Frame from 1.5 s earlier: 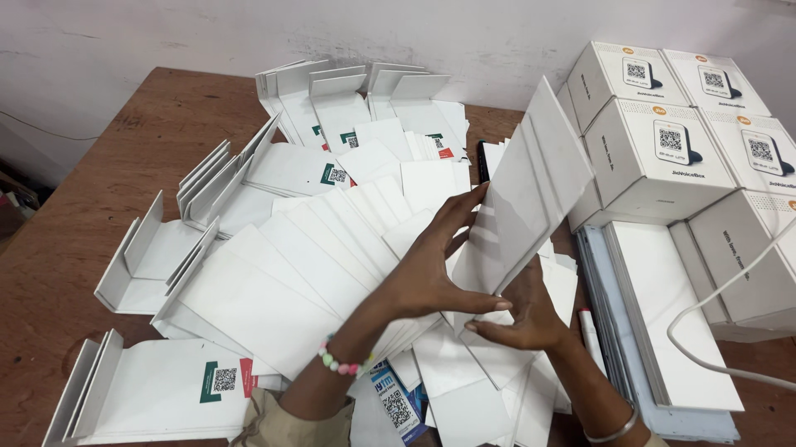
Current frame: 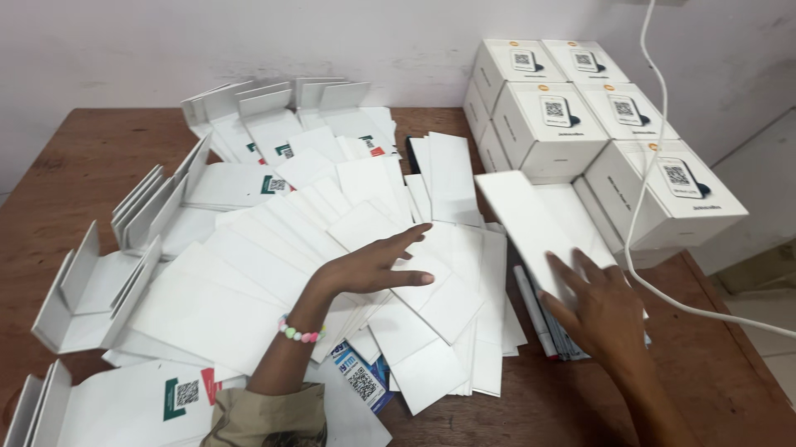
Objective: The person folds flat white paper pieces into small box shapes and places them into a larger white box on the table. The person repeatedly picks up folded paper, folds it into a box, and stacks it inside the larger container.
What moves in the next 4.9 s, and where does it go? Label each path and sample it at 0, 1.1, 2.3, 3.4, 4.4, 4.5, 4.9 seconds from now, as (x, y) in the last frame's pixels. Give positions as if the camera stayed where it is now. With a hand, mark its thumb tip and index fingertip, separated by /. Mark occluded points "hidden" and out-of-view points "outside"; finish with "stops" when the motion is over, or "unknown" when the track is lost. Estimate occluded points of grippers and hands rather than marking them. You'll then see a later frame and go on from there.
bunch of flat white paper pieces: (537, 242) (578, 250) stops
bunch of flat white paper pieces: (410, 267) (410, 267) (405, 196) (342, 173) (379, 179) (377, 180) (367, 189)
left hand: (430, 281)/(425, 225) (410, 269)/(398, 214) (418, 277)/(394, 174) (390, 243)/(359, 155) (401, 258)/(374, 182) (400, 258)/(374, 181) (402, 249)/(369, 173)
right hand: (539, 295)/(550, 255) (570, 293)/(592, 262) (411, 281)/(423, 208) (474, 297)/(461, 193) (388, 277)/(383, 186) (385, 279)/(381, 185) (390, 273)/(374, 179)

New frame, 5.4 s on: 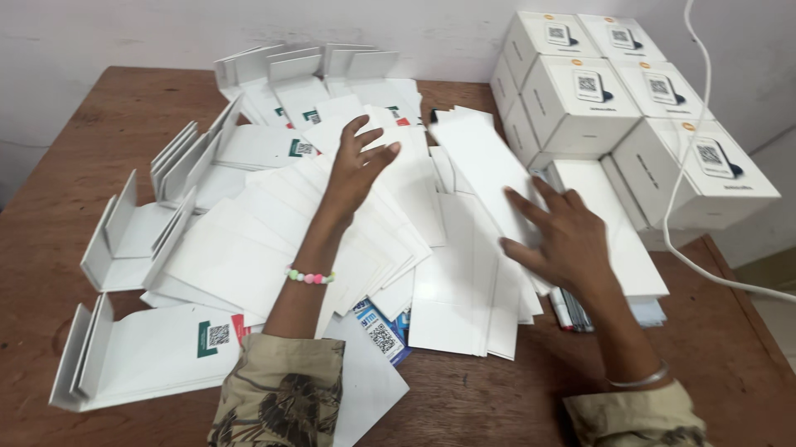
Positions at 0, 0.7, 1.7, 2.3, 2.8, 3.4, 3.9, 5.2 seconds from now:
bunch of flat white paper pieces: (494, 192) (593, 231) (609, 225) stops
bunch of flat white paper pieces: hidden (402, 182) (402, 182) (405, 162) (438, 137) (446, 84) (388, 136) (415, 135)
left hand: (398, 147)/(367, 116) (424, 205)/(413, 178) (432, 222)/(416, 187) (439, 199)/(405, 159) (431, 186)/(377, 149) (462, 187)/(457, 178) (390, 144)/(384, 130) (404, 155)/(388, 135)
right hand: (501, 243)/(510, 193) (589, 262)/(607, 231) (456, 254)/(460, 191) (435, 161)/(441, 160) (455, 147)/(470, 102) (491, 124)/(526, 84) (446, 168)/(459, 126) (429, 156)/(417, 141)

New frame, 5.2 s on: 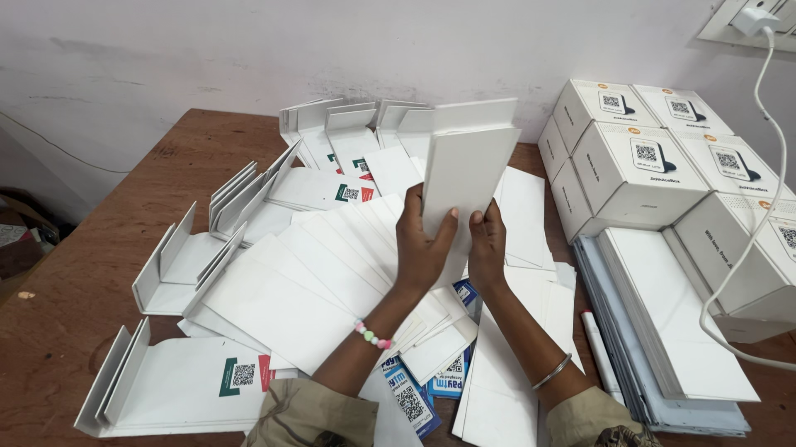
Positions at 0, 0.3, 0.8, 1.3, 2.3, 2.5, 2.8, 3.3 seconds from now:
bunch of flat white paper pieces: (464, 189) (475, 199) (434, 186) (486, 227) (662, 305) (662, 304) stops
left hand: (453, 208)/(438, 188) (465, 219)/(448, 221) (442, 203)/(429, 185) (482, 239)/(476, 228) (438, 249)/(430, 223) stops
right hand: (477, 211)/(465, 194) (476, 220)/(481, 200) (452, 247)/(502, 175) (495, 315)/(507, 257) (666, 362)/(683, 333) (658, 348)/(678, 319) (644, 317)/(690, 314) (604, 260)/(641, 235)

